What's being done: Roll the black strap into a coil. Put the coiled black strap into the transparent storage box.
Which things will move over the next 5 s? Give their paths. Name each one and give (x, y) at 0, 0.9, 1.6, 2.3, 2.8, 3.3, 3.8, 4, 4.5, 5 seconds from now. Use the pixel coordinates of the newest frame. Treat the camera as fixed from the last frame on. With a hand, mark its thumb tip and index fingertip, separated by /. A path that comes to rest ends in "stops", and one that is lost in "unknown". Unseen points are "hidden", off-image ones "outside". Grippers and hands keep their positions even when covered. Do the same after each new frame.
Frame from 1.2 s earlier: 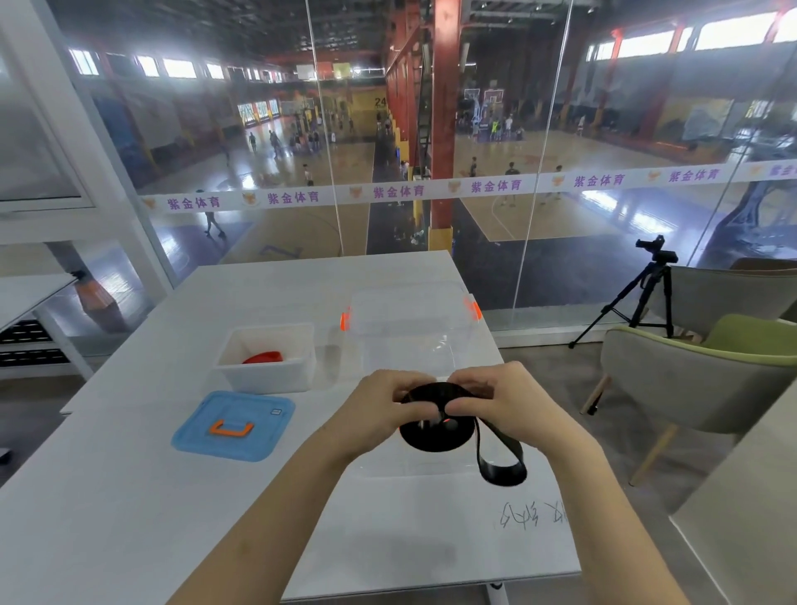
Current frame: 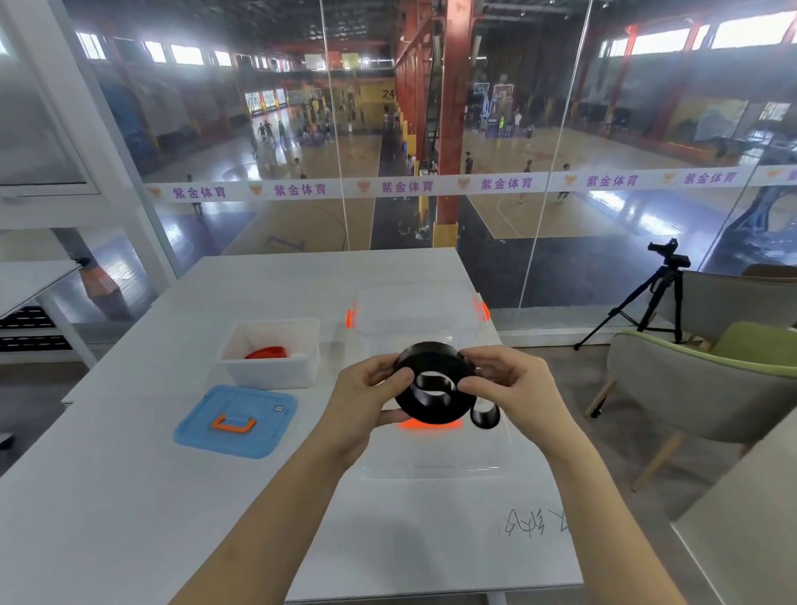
black strap: (435, 383) (342, 338) (373, 308) (385, 313) (382, 336) stops
left hand: (408, 374)/(414, 360) (314, 318)/(326, 311) (352, 289)/(361, 283) (387, 308)/(360, 297) (392, 330)/(364, 301) (393, 330)/(361, 304) (392, 319)/(369, 305) (384, 334)/(370, 324) (386, 423)/(368, 404) (390, 426)/(360, 417)
right hand: (461, 385)/(462, 359) (366, 314)/(351, 303) (391, 297)/(384, 293) (389, 315)/(383, 308) (390, 339)/(385, 340) (387, 356)/(380, 344) (398, 314)/(395, 313) (414, 316)/(410, 312) (473, 418)/(476, 404) (467, 435)/(484, 420)

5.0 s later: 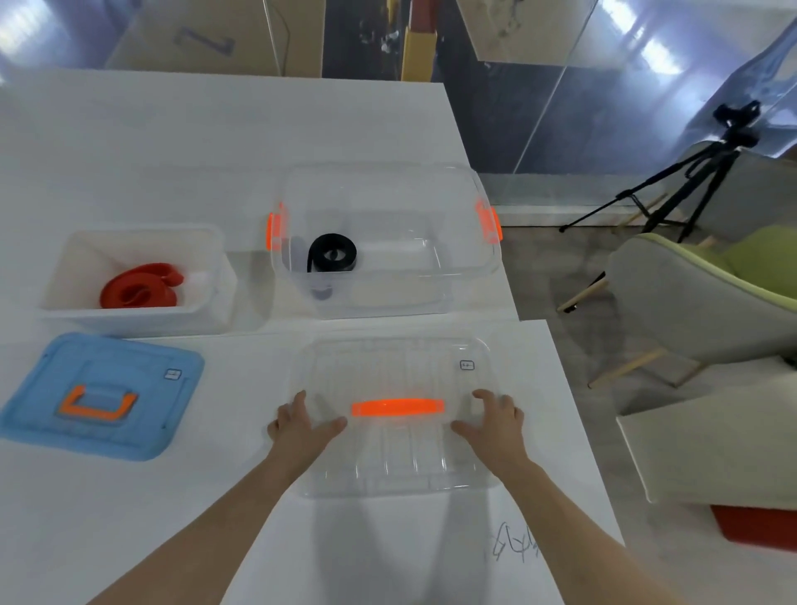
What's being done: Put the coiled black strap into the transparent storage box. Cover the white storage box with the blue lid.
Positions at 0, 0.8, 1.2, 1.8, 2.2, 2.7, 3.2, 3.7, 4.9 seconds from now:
transparent lid with orange handle: (397, 412) (404, 292) (394, 220) stops
blue lid with orange handle: (101, 395) (101, 395) (101, 395) (101, 395) (101, 395) (101, 395) (101, 395) (92, 397) (102, 258)
left hand: (343, 416)/(299, 391) (306, 290)/(261, 265) (318, 185)/(285, 190) (331, 240)/(289, 206) (327, 247)/(287, 209) (308, 257)/(285, 231) (120, 379)/(108, 351) (26, 414)/(21, 381) (29, 277)/outside
right hand: (453, 422)/(475, 394) (480, 305)/(503, 282) (469, 215)/(482, 201) (448, 231)/(464, 212) (444, 232)/(458, 208) (422, 239)/(428, 221) (197, 357)/(193, 336) (133, 414)/(159, 380) (145, 282)/(169, 264)

